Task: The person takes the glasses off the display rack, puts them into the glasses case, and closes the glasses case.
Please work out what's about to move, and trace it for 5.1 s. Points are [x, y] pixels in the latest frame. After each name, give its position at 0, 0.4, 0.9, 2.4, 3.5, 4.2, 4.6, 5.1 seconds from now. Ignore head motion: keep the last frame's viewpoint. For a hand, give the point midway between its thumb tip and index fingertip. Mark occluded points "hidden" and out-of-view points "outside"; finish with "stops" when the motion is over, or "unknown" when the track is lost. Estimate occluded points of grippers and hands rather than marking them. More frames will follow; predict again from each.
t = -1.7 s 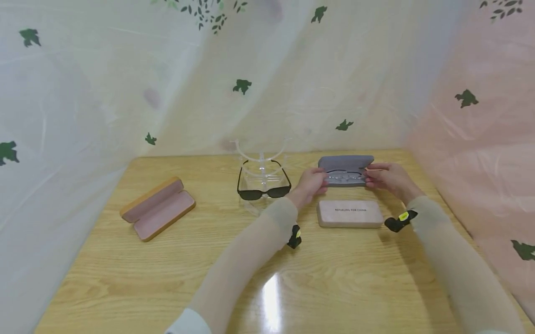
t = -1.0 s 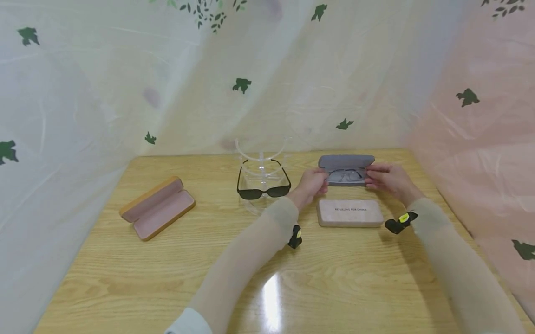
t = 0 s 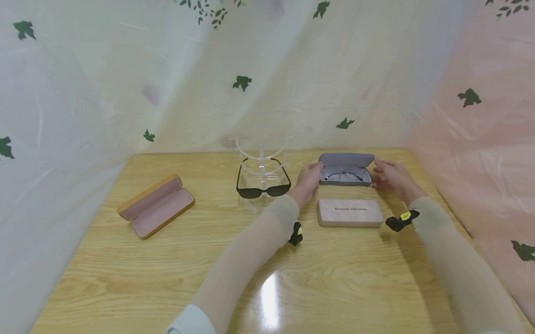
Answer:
left hand: [321, 163] [321, 158] [324, 158] [325, 178] [281, 185] [230, 185] [236, 187] [241, 187]
right hand: [376, 161] [373, 157] [368, 160] [368, 174] [331, 169] [295, 178] stops

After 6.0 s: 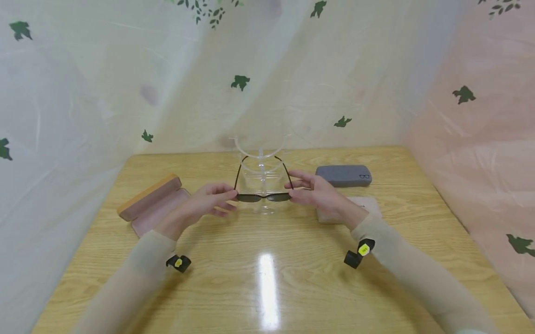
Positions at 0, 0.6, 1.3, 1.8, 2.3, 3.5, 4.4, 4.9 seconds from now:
black sunglasses: [263, 195] [265, 219] [262, 224] [262, 226] [261, 224] [262, 217] stops
left hand: [238, 195] [235, 221] [231, 227] [230, 230] [232, 225] [234, 205] stops
right hand: [290, 182] [293, 203] [290, 208] [289, 210] [287, 218] [290, 211] [287, 212] [285, 212]

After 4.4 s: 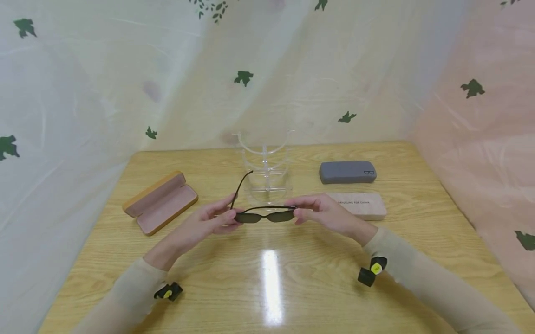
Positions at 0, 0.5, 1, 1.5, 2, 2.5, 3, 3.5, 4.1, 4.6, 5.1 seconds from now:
black sunglasses: [264, 214] [263, 215] [266, 219] [267, 224] [263, 219] [239, 200] [195, 196] [174, 212] [165, 204] stops
left hand: [236, 204] [237, 205] [245, 217] [245, 220] [240, 213] [210, 201] [169, 200] [153, 212] [143, 210] stops
right hand: [291, 208] [289, 208] [290, 204] [292, 209] [289, 207] [267, 190] [222, 179] [197, 196] [192, 194] stops

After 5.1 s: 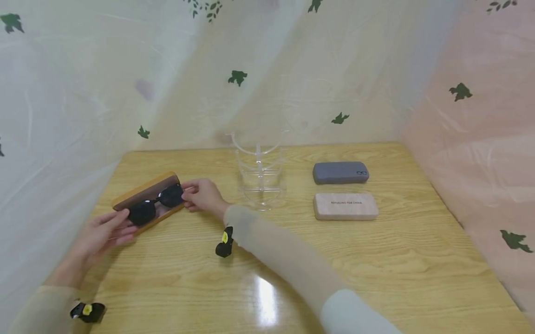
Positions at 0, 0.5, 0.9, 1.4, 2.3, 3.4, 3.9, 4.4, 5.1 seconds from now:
left hand: [133, 213] [131, 217] [135, 215] [133, 210] [131, 199] [132, 201] [130, 203] [132, 212] [134, 213]
right hand: [181, 193] [180, 196] [180, 191] [184, 182] [173, 174] [174, 183] [176, 186] [182, 194] [183, 195]

